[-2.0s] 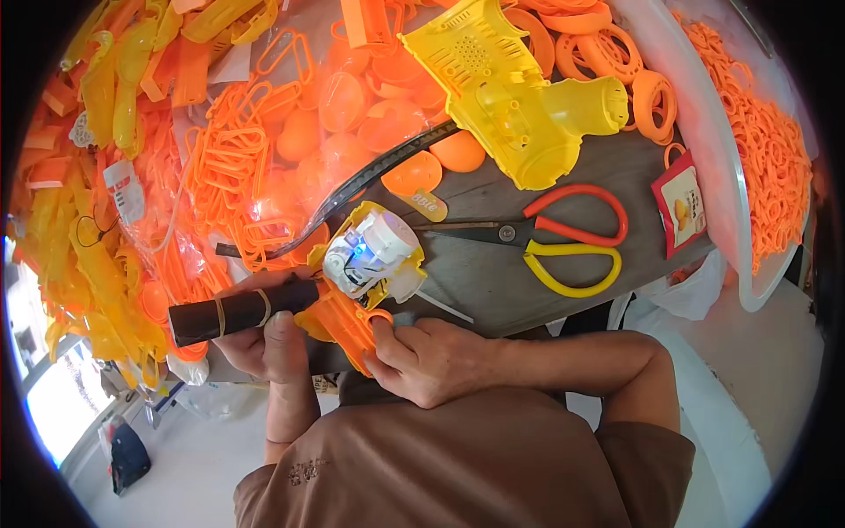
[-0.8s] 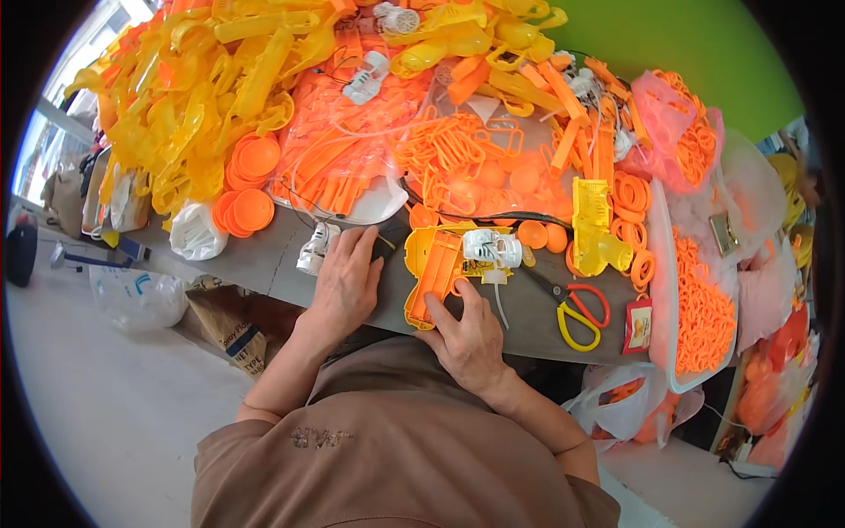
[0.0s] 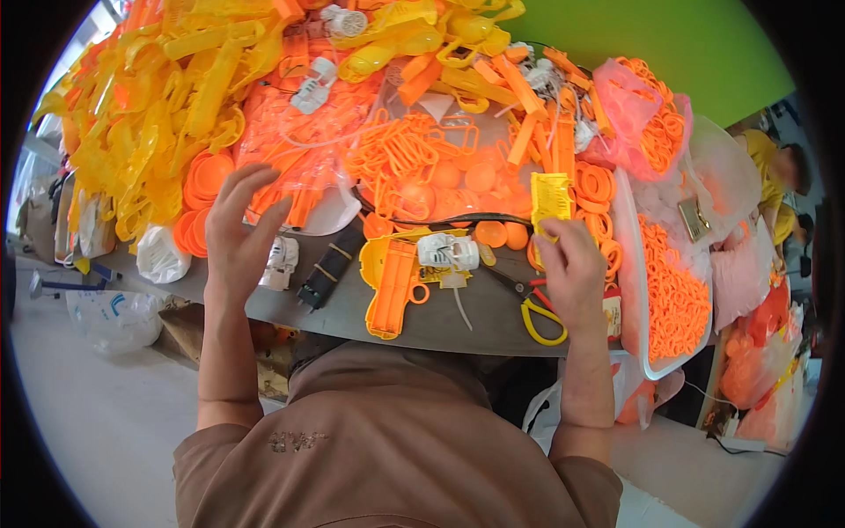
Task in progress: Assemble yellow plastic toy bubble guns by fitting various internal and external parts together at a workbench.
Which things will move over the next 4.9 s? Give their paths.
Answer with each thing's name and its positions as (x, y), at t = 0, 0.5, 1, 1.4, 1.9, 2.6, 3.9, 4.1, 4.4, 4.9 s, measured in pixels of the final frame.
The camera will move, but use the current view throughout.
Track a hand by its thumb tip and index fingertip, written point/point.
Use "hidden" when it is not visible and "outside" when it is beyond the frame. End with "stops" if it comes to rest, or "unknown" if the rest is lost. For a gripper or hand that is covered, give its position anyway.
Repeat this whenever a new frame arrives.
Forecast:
yellow gun cover shell: hidden hidden hidden hidden hidden hidden (154, 90) (208, 127) (384, 281) (410, 329)
yellow gun half shell with ribbed interior: (552, 205) (556, 219) (573, 209) (578, 212) (571, 218) (573, 235) stops
wide orange nozzle ring: (610, 257) (610, 257) (548, 255) (536, 258) stops
left hand: (286, 209)/(276, 180) (355, 269)/(352, 241) (285, 240)/(274, 215) (139, 212)/(123, 201) (176, 167)/(162, 153) (187, 147)/(177, 136) (111, 92)/(116, 90) (162, 142)/(168, 139) (342, 333)/(337, 329) (390, 360)/(397, 291)
right hand: (544, 240)/(549, 227) (532, 264)/(553, 247) (560, 249)/(564, 251) (572, 238)/(580, 231) (556, 243)/(560, 235) (522, 247)/(525, 241) (431, 266)/(427, 255) (410, 287)/(409, 245) (445, 312)/(431, 263) (464, 328)/(460, 285)

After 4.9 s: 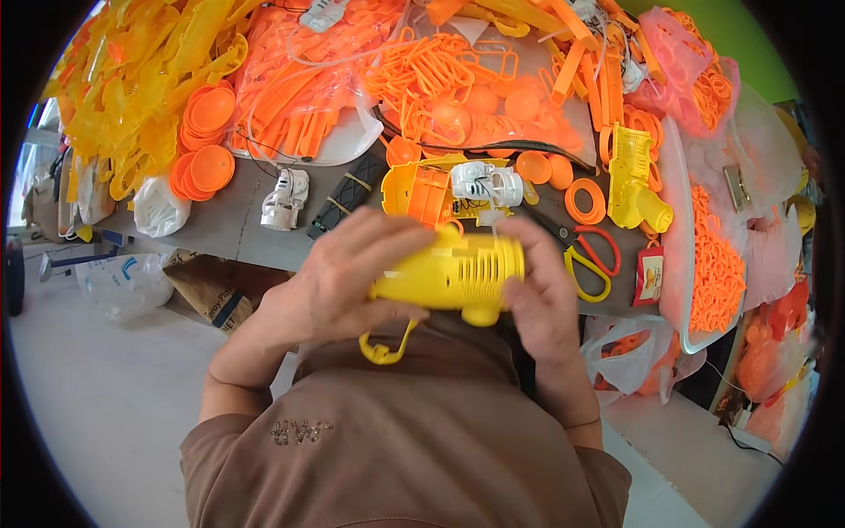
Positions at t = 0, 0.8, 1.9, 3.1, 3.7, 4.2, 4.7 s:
yellow bubble gun body with white mechanism: (449, 194) (429, 247) (433, 244) (463, 268) (452, 328) (500, 333) (526, 304)
yellow gun cover shell: (442, 273) (457, 205) (456, 208) (454, 308) (452, 296) (507, 297) (530, 272)
left hand: (416, 311)/(428, 226) (436, 243)/(437, 173) (438, 252)/(434, 179) (427, 332)/(445, 251) (423, 318)/(443, 250) (450, 329)/(507, 247) (473, 310)/(545, 225)
right hand: (509, 274)/(504, 222) (534, 231)/(523, 210) (486, 230)/(507, 198) (469, 383)/(518, 217) (446, 361)/(497, 262) (488, 365)/(546, 259) (504, 333)/(573, 236)

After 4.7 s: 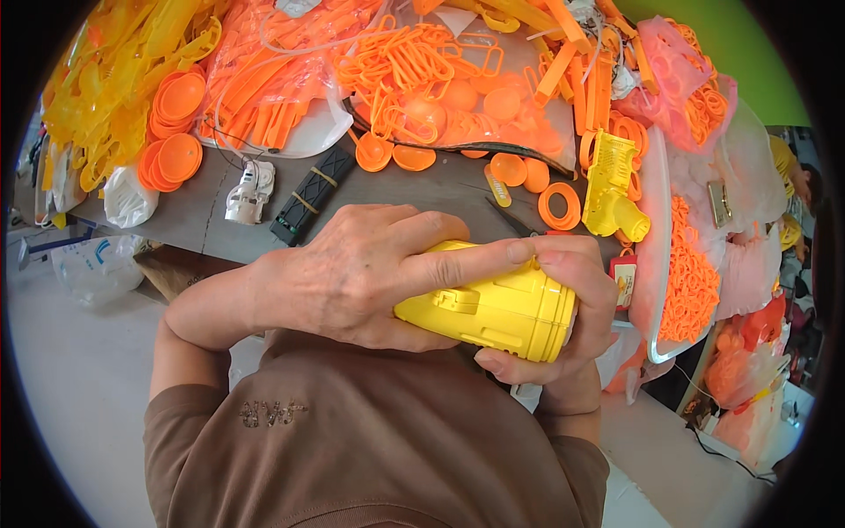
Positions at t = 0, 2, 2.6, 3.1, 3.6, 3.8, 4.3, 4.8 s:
yellow bubble gun body with white mechanism: (488, 323) (480, 264) (476, 269) (464, 244) (277, 175) (288, 172) (308, 184) (311, 139)
yellow gun cover shell: (495, 288) (484, 224) (477, 228) (466, 211) (238, 152) (244, 157) (273, 162) (289, 110)
left hand: (435, 319)/(514, 242) (447, 275)/(496, 188) (454, 276)/(483, 181) (451, 279)/(467, 163) (243, 225)/(292, 107) (248, 237)/(313, 124) (279, 255)/(337, 163) (274, 140)/(305, 96)
right hand: (466, 346)/(542, 259) (514, 260)/(544, 274) (463, 332)/(548, 190) (429, 239)/(470, 162) (420, 315)/(425, 188) (419, 313)/(409, 204) (422, 318)/(411, 231) (526, 194)/(518, 178)

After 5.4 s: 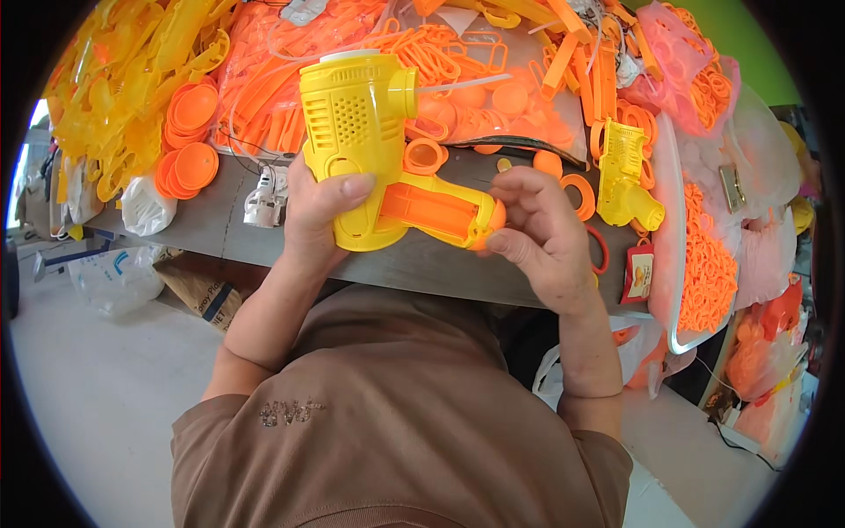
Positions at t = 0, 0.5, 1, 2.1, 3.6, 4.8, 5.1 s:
yellow bubble gun body with white mechanism: (372, 158) (370, 188) (418, 240) (399, 290) (399, 248) stops
yellow gun cover shell: (351, 143) (353, 167) (404, 265) (388, 341) (391, 268) stops
orange domed end cap: (495, 218) (481, 265) (481, 326) hidden (484, 320) stops
red cigarette pack: (638, 273) (638, 273) (638, 273) (638, 273) (639, 261) (622, 264) (624, 268)
left hand: (357, 179)/(373, 119) (345, 206)/(381, 143) (409, 306)/(422, 216) (380, 385)/(423, 229) (392, 288)/(406, 202) (399, 293)/(410, 207) (398, 292)/(408, 206)
right hand: (486, 237)/(488, 197) (475, 288)/(469, 231) (454, 291)/(491, 203) (419, 338)/(460, 295) (620, 270)/(642, 259) (612, 269)/(628, 262) (616, 271)/(639, 257)

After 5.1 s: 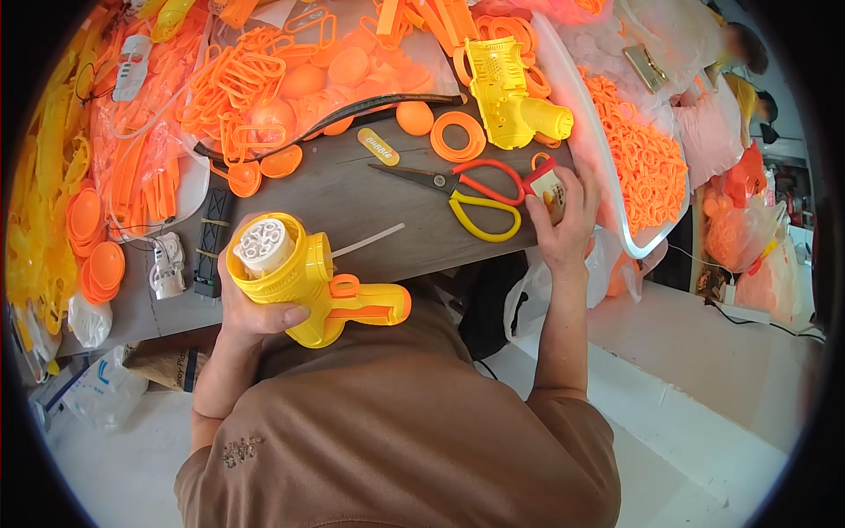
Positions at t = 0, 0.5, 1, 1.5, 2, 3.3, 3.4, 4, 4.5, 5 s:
yellow bubble gun body with white mechanism: (291, 269) (292, 269) (295, 265) (292, 262) (299, 263) (307, 309) (306, 322) (301, 331) (308, 320) (291, 300)
yellow gun cover shell: (291, 290) (291, 290) (296, 284) (288, 270) (297, 277) (322, 360) (321, 380) (319, 388) (322, 371) (305, 354)
red cigarette pack: (547, 190) (564, 184) (565, 191) (567, 198) stops
small thin orange ring: (541, 161) (541, 161) (520, 157) (369, 225) (300, 264) (294, 317) (304, 333) (297, 340) (311, 338) (322, 307)
left hand: (297, 312)/(285, 219) (298, 313)/(287, 220) (302, 302)/(288, 215) (293, 287)/(301, 204) (312, 289)/(309, 220) (351, 362)/(301, 263) (347, 375)/(300, 274) (340, 378)/(291, 284) (339, 385)/(305, 285) (332, 371)/(299, 264)
right hand: (540, 195)/(560, 172) (557, 191)/(573, 176) (539, 171)/(541, 158) (495, 205)/(493, 198) (387, 271)/(340, 182) (358, 347)/(360, 293) (359, 365)/(360, 309) (346, 366)/(367, 321) (355, 376)/(366, 316) (344, 355)/(349, 305)

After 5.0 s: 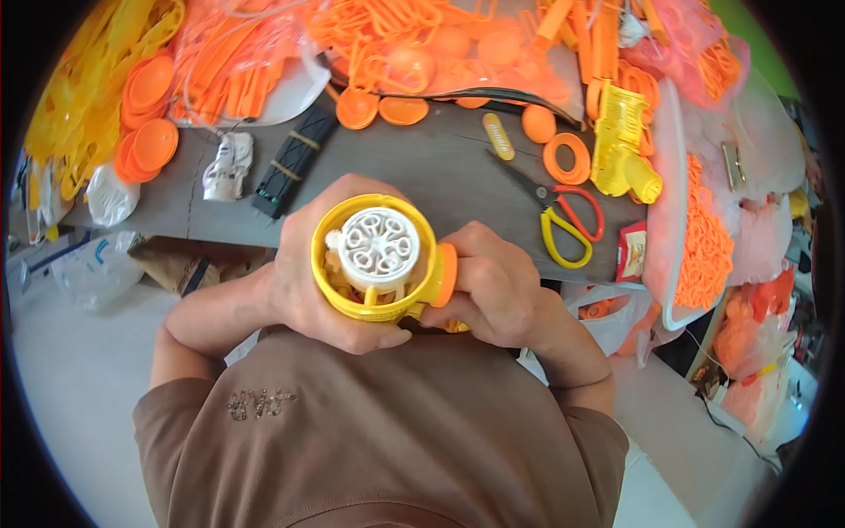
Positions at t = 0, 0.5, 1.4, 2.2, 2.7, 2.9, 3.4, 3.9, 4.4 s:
yellow bubble gun body with white mechanism: (378, 251) (372, 199) (433, 239) (420, 259) (417, 279) (416, 275) (415, 284) (410, 276) (453, 232)
yellow gun cover shell: (372, 312) (363, 219) (430, 246) (421, 269) (419, 288) (416, 283) (415, 292) (407, 283) (460, 263)
small thin orange ring: (445, 275) (430, 192) (492, 252) (471, 282) (465, 297) (460, 292) (455, 306) hidden hidden
wide orange nozzle ring: (566, 158) (565, 153) (452, 197) (432, 230) (426, 259) (424, 254) (429, 259) (425, 250) (534, 227)
left hand: (392, 338)/(404, 218) (390, 250)/(390, 147) (456, 293)/(465, 210) (438, 310)/(463, 240) (433, 320)/(455, 254) (435, 318)/(453, 229) (436, 325)/(449, 221) (438, 311)/(440, 215) (437, 319)/(449, 173)
right hand: (412, 325)/(440, 278) (554, 174)/(569, 164) (441, 140)/(424, 155) (448, 274)/(399, 189) (442, 288)/(395, 235) (440, 283)/(397, 233) (445, 315)/(424, 244) (425, 300)/(445, 252) (517, 270)/(503, 174)

